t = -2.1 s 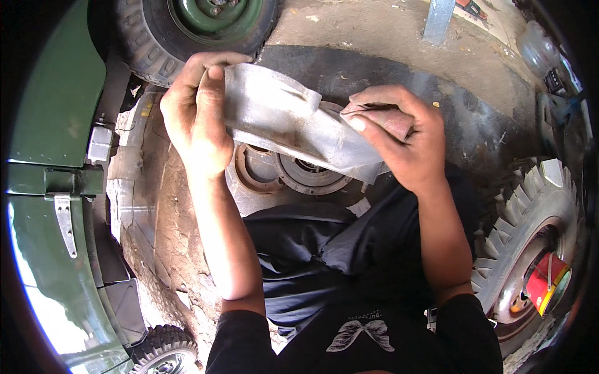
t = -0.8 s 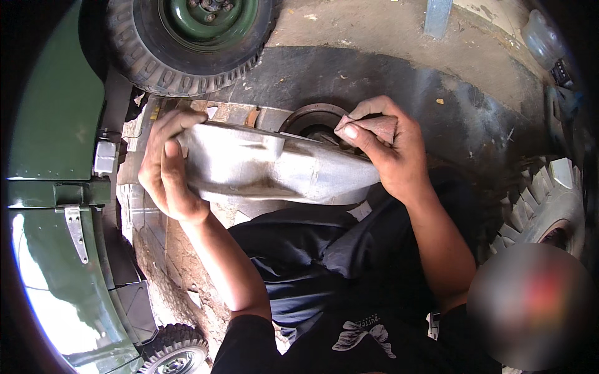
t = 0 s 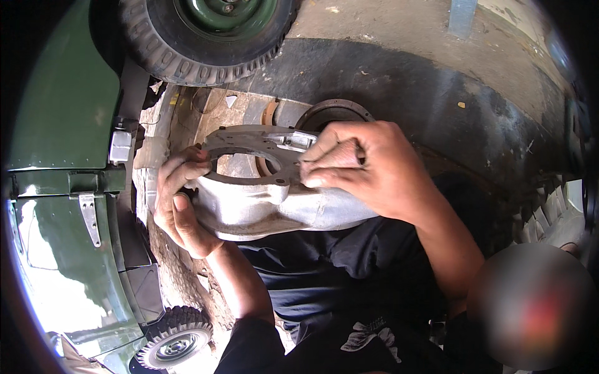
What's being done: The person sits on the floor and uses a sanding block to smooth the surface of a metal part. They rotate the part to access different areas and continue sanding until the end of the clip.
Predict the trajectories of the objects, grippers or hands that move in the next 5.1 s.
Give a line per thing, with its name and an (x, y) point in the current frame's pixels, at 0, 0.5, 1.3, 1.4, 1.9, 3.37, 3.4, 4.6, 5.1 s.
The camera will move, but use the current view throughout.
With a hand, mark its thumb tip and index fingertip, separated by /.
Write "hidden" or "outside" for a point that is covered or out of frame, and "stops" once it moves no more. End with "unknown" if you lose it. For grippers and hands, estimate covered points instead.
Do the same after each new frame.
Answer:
silver cast metal housing: (281, 185) (274, 186) (270, 183) (269, 184) (270, 182) (289, 171) (291, 170) (293, 203) (290, 203)
folded reddish sandpaper: (335, 159) (323, 186) (328, 191) (338, 199) (347, 191) (402, 133) (404, 134) (391, 167) (374, 201)
left hand: (177, 204)/(202, 164) (179, 218)/(205, 182) (180, 213)/(207, 173) (181, 213)/(206, 172) (185, 204)/(207, 165) (176, 160)/(204, 123) (176, 157)/(204, 120) (183, 256)/(196, 224) (183, 256)/(199, 223)
right hand: (318, 177)/(314, 162) (304, 197)/(299, 181) (311, 191)/(314, 183) (319, 192)/(324, 185) (332, 184)/(340, 180) (379, 135)/(381, 122) (381, 131)/(382, 119) (368, 177)/(364, 165) (363, 223)/(353, 209)

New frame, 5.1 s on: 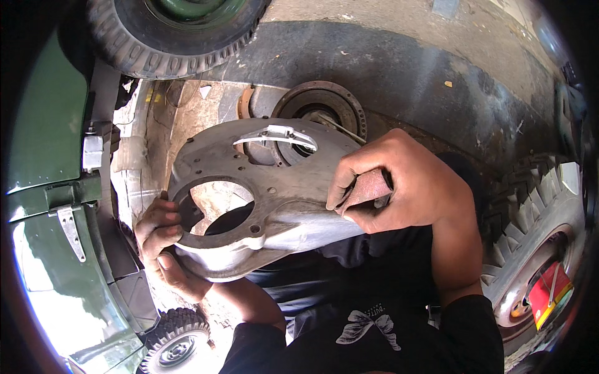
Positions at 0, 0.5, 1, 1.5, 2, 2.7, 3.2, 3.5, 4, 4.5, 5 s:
silver cast metal housing: (271, 196) (270, 195) (266, 196) (260, 198) (268, 197) (258, 198) (257, 199) (259, 200) (267, 194) (264, 197) (262, 200)
folded reddish sandpaper: (365, 189) (373, 183) (350, 190) (321, 172) (344, 136) (323, 202) (317, 203) (314, 192) (366, 141) (331, 186) (333, 196)
left hand: (163, 267)/(175, 228) (160, 267)/(176, 224) (159, 270)/(179, 227) (152, 271)/(184, 211) (157, 277)/(182, 214) (164, 268)/(185, 208) (161, 259)/(182, 203) (161, 250)/(182, 195) (154, 246)/(178, 189) (158, 262)/(178, 210) (160, 264)/(184, 208)
right hand: (354, 213)/(342, 200) (360, 210)/(349, 195) (340, 205)/(327, 194) (299, 190)/(295, 176) (303, 168)/(297, 151) (294, 202)/(299, 193) (288, 202)/(295, 192) (285, 198)/(293, 186) (334, 159)/(330, 137) (308, 197)/(302, 185) (306, 196)/(310, 183)

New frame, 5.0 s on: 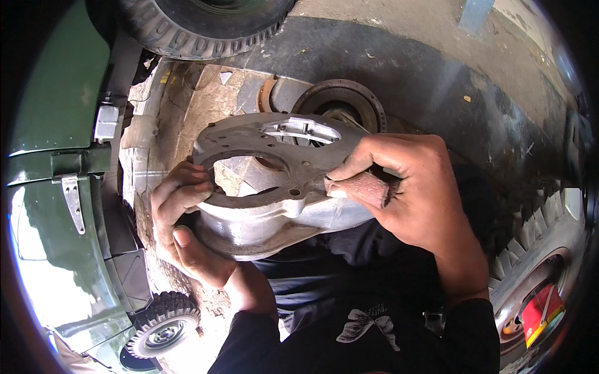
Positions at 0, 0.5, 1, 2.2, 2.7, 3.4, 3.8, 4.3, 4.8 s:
silver cast metal housing: (290, 185) (289, 183) (310, 153) (313, 104) (317, 105) (315, 109) stops
folded reddish sandpaper: (361, 189) (342, 179) (431, 88) (435, 141) (440, 166) (422, 178) (444, 183) (407, 194) (412, 182)
left hand: (177, 241)/(206, 186) (181, 231)/(203, 175) (174, 136)/(211, 89) (210, 48)/(244, 31) (220, 42)/(244, 27) (221, 38)/(242, 18) (222, 37)/(244, 15) (221, 43)/(242, 26) (227, 39)/(241, 20)
right hand: (334, 186)/(341, 173) (320, 177)/(330, 168) (405, 86)/(406, 76) (397, 127)/(412, 124) (404, 151)/(417, 139) (401, 159)/(409, 145) (413, 163)/(427, 149) (388, 174)/(398, 165) (387, 158)/(400, 148)

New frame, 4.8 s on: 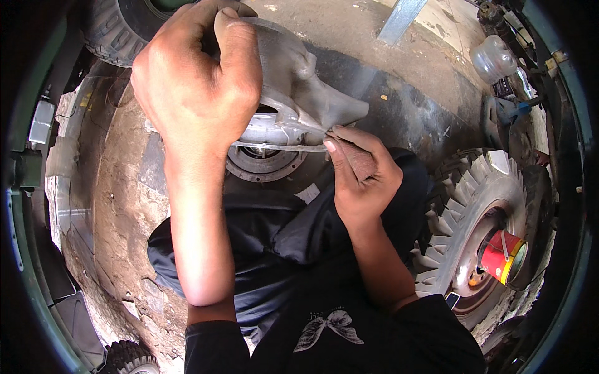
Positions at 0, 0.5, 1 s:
right hand: (329, 142)/(342, 130) (338, 136)/(348, 128) (317, 136)/(330, 120)

